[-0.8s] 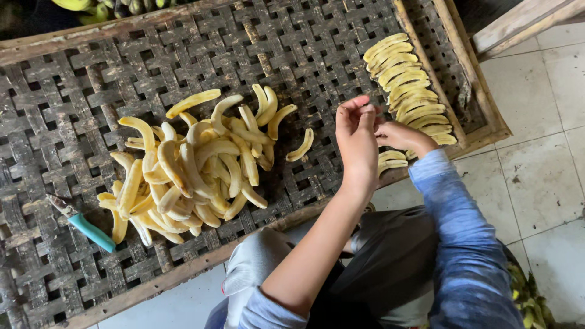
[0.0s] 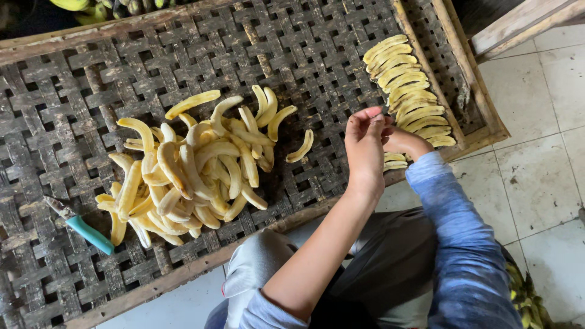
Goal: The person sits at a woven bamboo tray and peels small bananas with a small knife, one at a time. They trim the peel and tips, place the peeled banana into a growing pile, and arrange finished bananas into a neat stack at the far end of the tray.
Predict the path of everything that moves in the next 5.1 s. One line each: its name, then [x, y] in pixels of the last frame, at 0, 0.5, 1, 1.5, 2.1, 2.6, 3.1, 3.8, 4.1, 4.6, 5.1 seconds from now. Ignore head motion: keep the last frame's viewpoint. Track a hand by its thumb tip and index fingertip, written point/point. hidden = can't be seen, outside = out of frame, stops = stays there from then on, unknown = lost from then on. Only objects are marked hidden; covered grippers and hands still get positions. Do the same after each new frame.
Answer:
short peeled banana slice: [303, 148] [301, 150] [322, 137] hidden hidden hidden hidden hidden hidden hidden hidden
curved peeled banana slice: [278, 120] [278, 120] [278, 120] [278, 120] [278, 120] [278, 125] [340, 130] hidden hidden hidden hidden
curved peeled banana slice: [271, 107] [271, 107] [271, 107] [271, 107] [271, 107] [271, 107] [271, 107] [271, 107] [271, 107] [266, 101] [300, 130]
left hand: [379, 117]/[379, 112] [396, 126]/[396, 124] [394, 117]/[396, 115] [385, 118]/[389, 115] [385, 115]/[388, 114] [382, 116]/[385, 113] [383, 115]/[389, 112] [382, 112]/[385, 111] [378, 114]/[382, 110] [384, 109]/[386, 107] [364, 107]/[369, 101]
right hand: [367, 147]/[368, 143] [295, 144]/[316, 133] [306, 128]/[305, 120] [370, 128]/[370, 125] [319, 118]/[317, 111] [276, 127]/[270, 106] [347, 130]/[346, 126] [349, 109]/[352, 105] [262, 106]/[275, 91] [253, 99]/[262, 88] [299, 125]/[302, 120]

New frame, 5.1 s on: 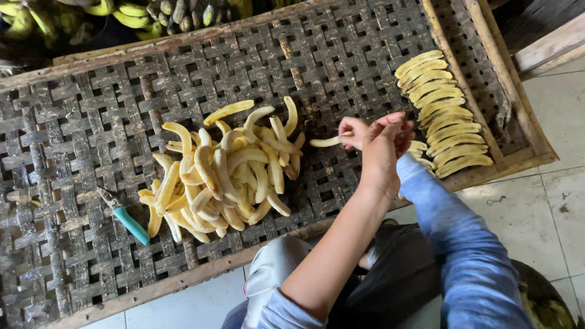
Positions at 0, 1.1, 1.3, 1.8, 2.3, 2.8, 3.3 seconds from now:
pale peeled banana slice: [282, 146] [282, 146] [282, 146] [281, 145] [375, 118] [409, 134] hidden
left hand: [395, 122]/[400, 117] [410, 123]/[414, 121] [413, 120]/[416, 118] [423, 117]/[426, 117] [413, 120]/[417, 117] [389, 121]/[394, 116] [388, 120]/[392, 117]
right hand: [329, 137]/[332, 132] [347, 124]/[344, 119] [283, 138]/[285, 133] [274, 142]/[272, 132] [367, 119]/[358, 120] [393, 121]/[387, 120] [383, 125]/[383, 125]

